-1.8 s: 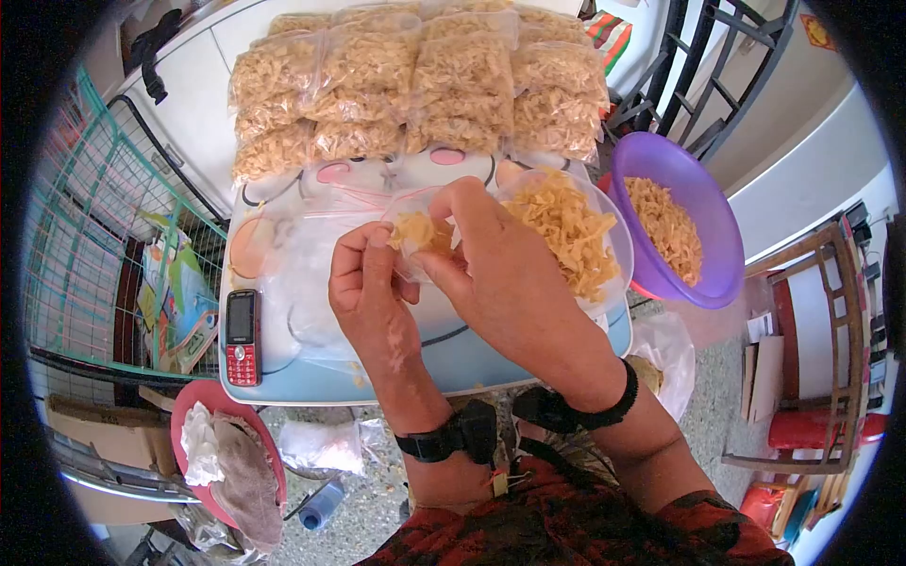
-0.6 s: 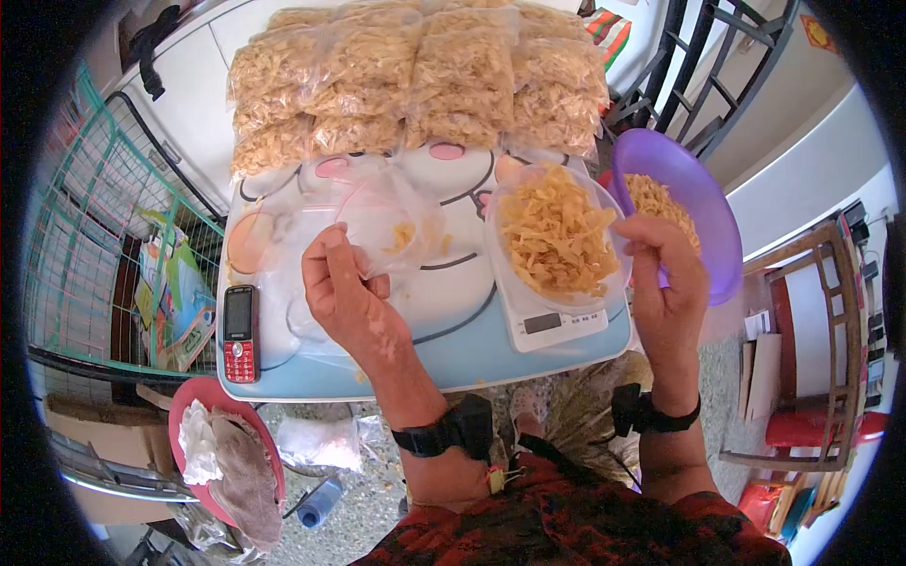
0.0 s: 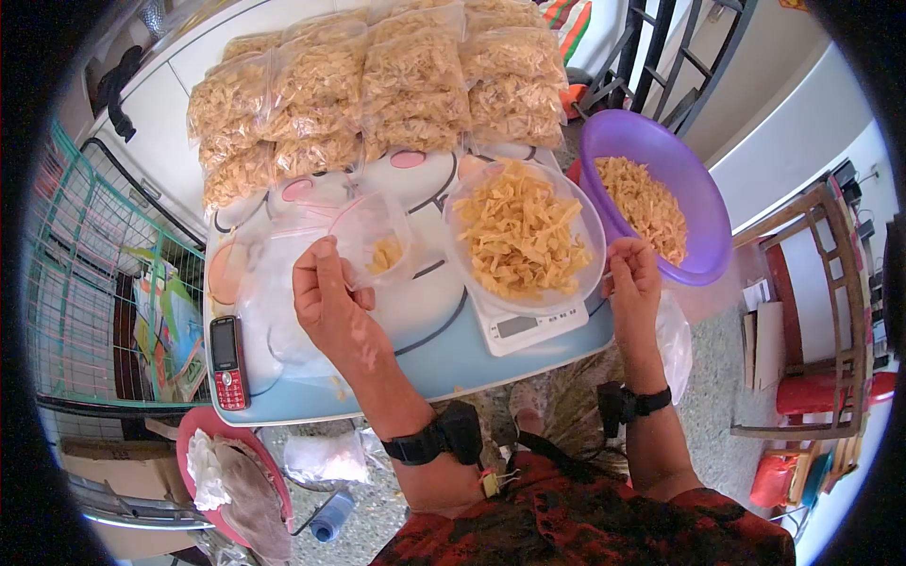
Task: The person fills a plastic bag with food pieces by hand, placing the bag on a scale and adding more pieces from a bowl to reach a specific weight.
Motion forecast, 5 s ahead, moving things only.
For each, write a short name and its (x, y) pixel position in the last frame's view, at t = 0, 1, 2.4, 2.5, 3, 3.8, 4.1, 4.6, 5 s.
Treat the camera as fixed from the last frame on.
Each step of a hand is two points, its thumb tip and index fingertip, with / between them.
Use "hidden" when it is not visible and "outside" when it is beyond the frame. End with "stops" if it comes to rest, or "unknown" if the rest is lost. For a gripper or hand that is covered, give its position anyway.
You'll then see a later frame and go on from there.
clear zip bag: (371, 241) (396, 239) stops
small clump of dried yellow strips: (384, 255) (404, 254) stops
left hand: (324, 243)/(329, 244) (348, 238)/(350, 240) (348, 237)/(348, 235) stops
right hand: (617, 257)/(614, 251) (603, 259)/(601, 247) (584, 225)/(575, 208) (583, 221)/(577, 210) (580, 193)/(577, 178) (509, 167)/(503, 148) (501, 166)/(506, 153) (520, 206)/(501, 176) (520, 204)/(498, 178)

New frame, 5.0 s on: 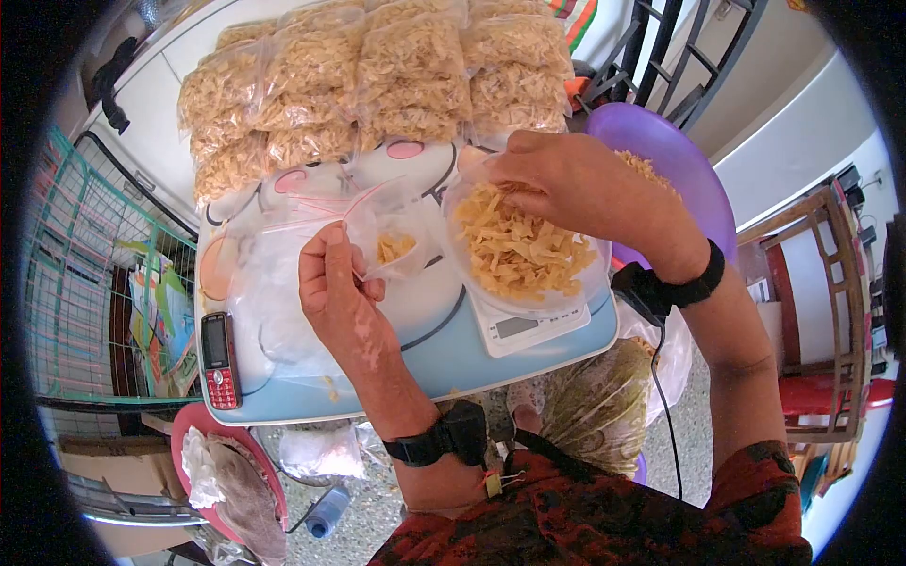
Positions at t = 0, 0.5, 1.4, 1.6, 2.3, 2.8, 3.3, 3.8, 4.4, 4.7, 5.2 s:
clear zip bag: (388, 231) (386, 230) (387, 229) (388, 229) (382, 231) (384, 234) (386, 236) (356, 256) (348, 268) (337, 273) (326, 272)
clump of dried yellow strips: hidden hidden hidden hidden (568, 156) (597, 149) (505, 183) (356, 258) (349, 273) (339, 279) (334, 276)
right hand: (523, 199)/(501, 171) (582, 166)/(563, 162) (543, 208)/(546, 165) (525, 220)/(534, 176) (576, 176)/(571, 155) (619, 156)/(592, 128) (507, 210)/(512, 130) (387, 266)/(372, 239) (385, 284)/(386, 272) (378, 301)/(372, 279) (362, 322)/(355, 299)

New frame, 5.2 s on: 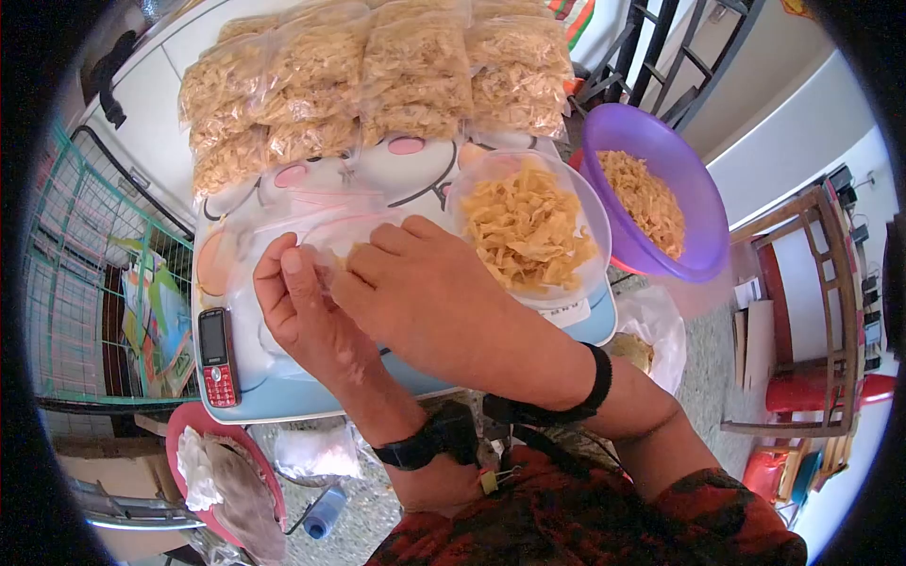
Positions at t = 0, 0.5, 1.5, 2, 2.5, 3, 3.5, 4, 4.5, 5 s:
clear zip bag: (334, 262) (329, 255) (396, 242) (387, 243) (387, 242) (375, 239) (359, 223) (360, 222) (363, 222) (365, 230)
clump of dried yellow strips: hidden hidden hidden hidden (548, 227) (562, 172) (562, 165) (574, 152) (557, 155) (377, 183)
left hand: (288, 250)/(290, 238) (266, 269)/(257, 256) (339, 228)/(336, 216) (334, 229)/(332, 215) (334, 228)/(330, 214) (322, 235)/(317, 214) (304, 240)/(299, 213) (309, 242)/(304, 215) (313, 240)/(307, 212) (321, 240)/(313, 210)
right hand: (372, 312)/(364, 289) (570, 225)/(562, 184) (579, 213)/(580, 195) (560, 244)/(557, 197) (547, 238)/(551, 211) (593, 174)/(582, 163) (589, 171)/(577, 156) (599, 165)/(580, 148) (588, 169)/(571, 150) (425, 190)/(412, 166)

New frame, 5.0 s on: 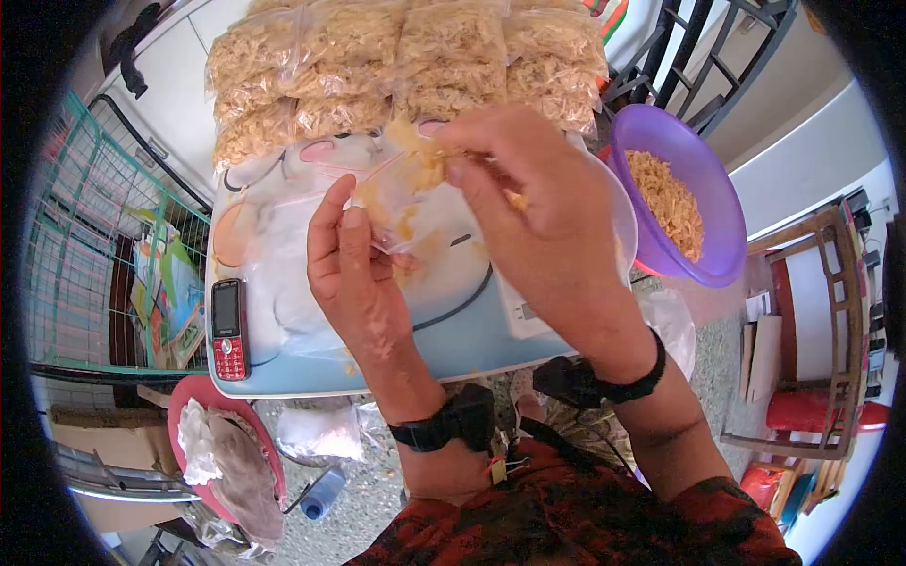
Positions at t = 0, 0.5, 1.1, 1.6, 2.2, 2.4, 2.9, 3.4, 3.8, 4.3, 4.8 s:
clear zip bag: (399, 205) (388, 235) (375, 232) (375, 239) (380, 264) (376, 231) (374, 199) (367, 213) (365, 213) (360, 227) (411, 219)
clump of dried yellow strips: (422, 156) (394, 231) (383, 234) (386, 246) hidden hidden hidden hidden hidden hidden hidden
left hand: (354, 212)/(346, 181) (349, 213)/(343, 184) (335, 214)/(329, 191) (328, 225)/(318, 202) (308, 232)/(302, 212) (280, 231)/(275, 221) (356, 212)/(340, 220) (327, 220)/(287, 215) (330, 221)/(291, 214) (298, 235)/(282, 235) (377, 200)/(365, 196)
right hand: (470, 167)/(460, 143) (429, 222)/(433, 221) (404, 230)/(406, 218) (413, 276)/(407, 261) (386, 229)/(383, 200) (393, 187)/(398, 168) (400, 152)/(403, 133) (440, 205)/(433, 174) (433, 242)/(403, 203) (555, 187)/(528, 162) (611, 213)/(604, 166)

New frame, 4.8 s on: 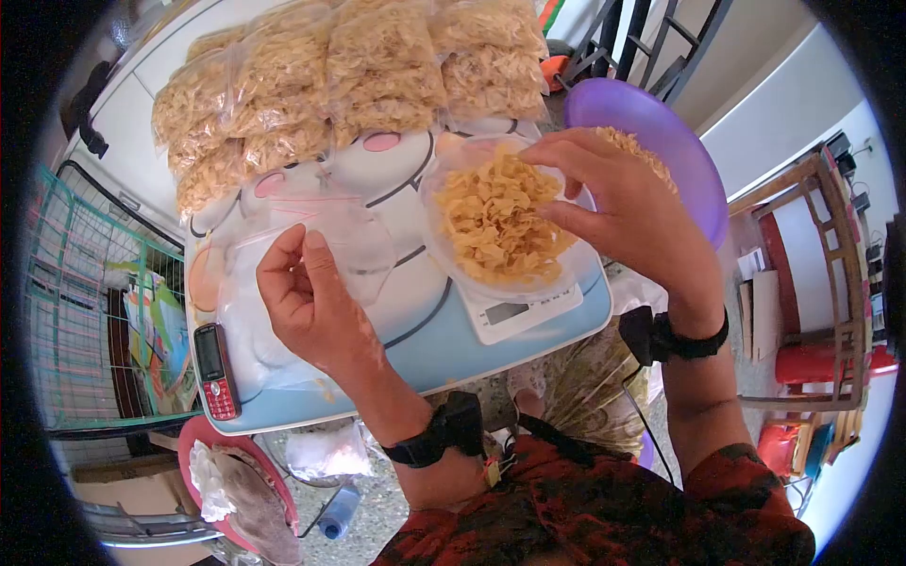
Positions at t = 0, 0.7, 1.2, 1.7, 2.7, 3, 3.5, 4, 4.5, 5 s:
clear zip bag: (348, 248) (349, 247) (344, 248) (337, 248) (338, 248) (337, 248) (341, 235) (348, 238) (324, 256) (323, 260)
clump of dried yellow strips: hidden hidden hidden hidden hidden (538, 191) (554, 137) (517, 143) (323, 262) (310, 267)
left hand: (312, 236)/(301, 233) (312, 238)/(299, 234) (305, 240)/(295, 237) (290, 246)/(282, 243) (292, 243)/(281, 237) (290, 246)/(279, 238) (295, 247)/(285, 235) (302, 243)/(291, 231) (293, 248)/(281, 236) (285, 248)/(276, 240)
right hand: (554, 206)/(538, 157) (523, 205)/(508, 181) (547, 166)/(541, 150) (565, 135)/(552, 124) (502, 238)/(498, 200) (545, 184)/(533, 167) (579, 140)/(556, 124) (536, 146)/(526, 115) (346, 256)/(339, 244) (333, 255)/(335, 242)

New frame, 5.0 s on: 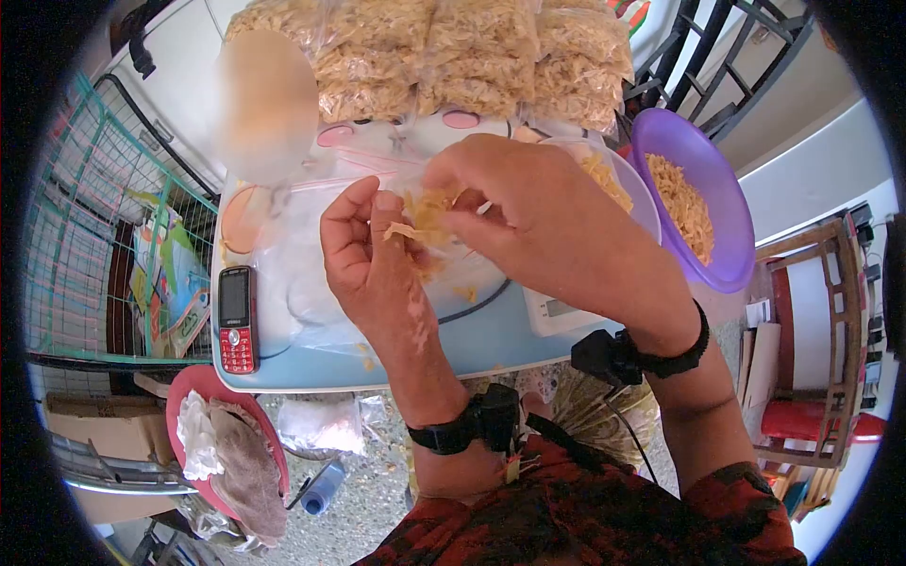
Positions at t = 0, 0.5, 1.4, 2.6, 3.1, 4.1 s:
clear zip bag: (422, 215) (420, 219) (406, 215) (448, 201) (449, 200) (442, 202)
left hand: (384, 193)/(370, 183) (378, 199)/(363, 190) (339, 216)/(329, 204) (386, 199)/(376, 184) (388, 202)/(379, 184) (382, 203)/(370, 182)
right hand: (459, 208)/(459, 196) (457, 250)/(447, 226) (479, 331)/(477, 306) (606, 193)/(593, 157) (567, 221)/(553, 191) (639, 229)/(631, 181)

